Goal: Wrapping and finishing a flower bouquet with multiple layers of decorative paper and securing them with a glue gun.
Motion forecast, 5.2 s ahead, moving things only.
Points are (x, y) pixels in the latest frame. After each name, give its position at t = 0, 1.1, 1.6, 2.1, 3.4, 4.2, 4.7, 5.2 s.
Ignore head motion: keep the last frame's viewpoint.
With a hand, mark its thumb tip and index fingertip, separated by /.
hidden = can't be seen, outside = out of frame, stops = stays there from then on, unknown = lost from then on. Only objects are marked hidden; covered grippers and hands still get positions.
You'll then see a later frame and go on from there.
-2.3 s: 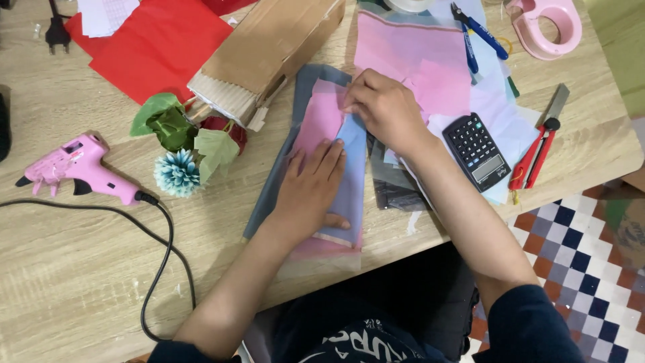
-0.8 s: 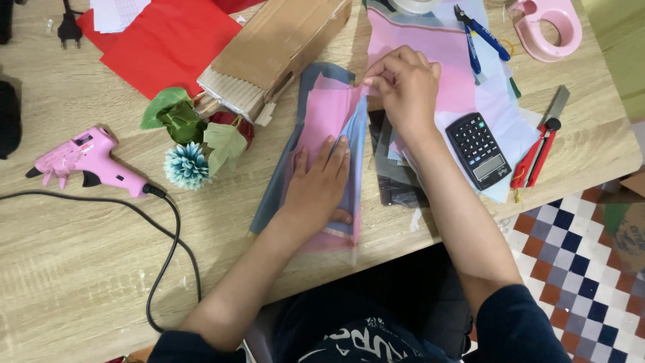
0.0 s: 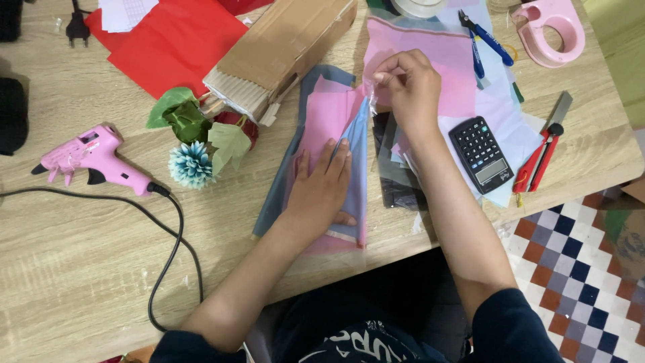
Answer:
light blue paper sheet: (354, 176) (353, 172) (351, 174) (350, 173) (388, 158) (388, 160) (394, 162) (394, 163)
strip of clear tape: (371, 93) (373, 86) (368, 68) (376, 62) (509, 244) (485, 231) hidden hidden
pink translucent wrapping sheet: (319, 144) (318, 146) (315, 148) (314, 150) (337, 138) stops
left hand: (349, 228)/(347, 155) (350, 229)/(341, 157) (348, 232)/(340, 157) (348, 233)/(343, 166) (385, 179)/(388, 171) (385, 179)/(395, 178) stops
right hand: (377, 75)/(380, 74) (393, 60)/(394, 59) (386, 43)/(384, 40) (401, 19)/(399, 19) (521, 258)/(530, 249) (488, 229)/(496, 229) (472, 236)/(525, 228) (476, 249)/(533, 246)

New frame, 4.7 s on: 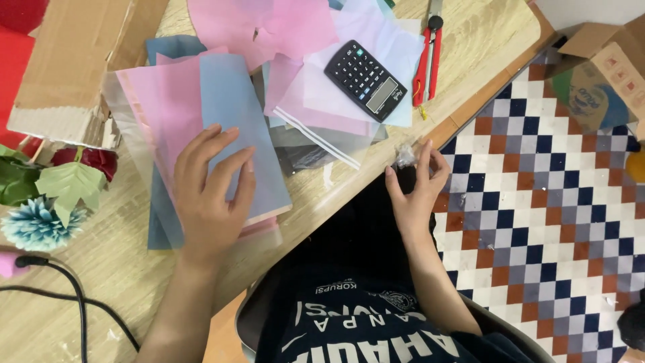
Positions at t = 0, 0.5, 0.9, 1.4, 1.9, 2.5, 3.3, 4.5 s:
light blue paper sheet: (240, 136) (241, 137) (244, 135) (245, 134) (236, 137) (231, 140) (260, 196) (284, 194)
left hand: (242, 158)/(251, 151) (242, 156)/(251, 150) (244, 155)/(252, 151) (248, 154)/(255, 150) (248, 155)/(254, 152) (238, 154)/(246, 149) (299, 209)/(285, 143) (248, 163)/(244, 146)
right hand: (390, 168)/(430, 141) (401, 178)/(451, 154) (437, 149)/(436, 137) (421, 149)/(425, 139) (413, 156)/(419, 144) (299, 211)/(303, 207) (379, 198)/(378, 202) (331, 258)/(331, 185)

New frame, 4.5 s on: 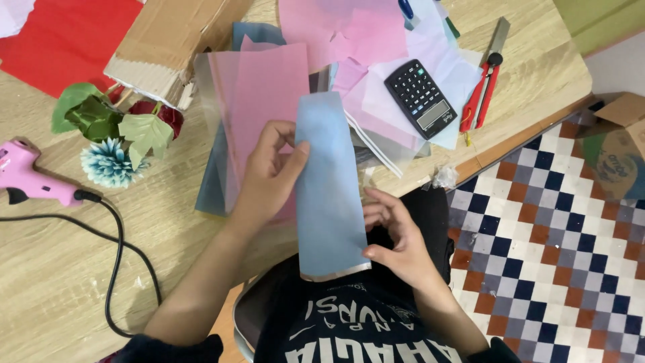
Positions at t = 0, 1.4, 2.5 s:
light blue paper sheet: (330, 185) (386, 202) (384, 218)
left hand: (306, 148)/(305, 131) (362, 216)/(367, 178) (356, 207)/(363, 185)
right hand: (361, 254)/(372, 187) (414, 190)/(416, 185) (412, 170)/(413, 154)

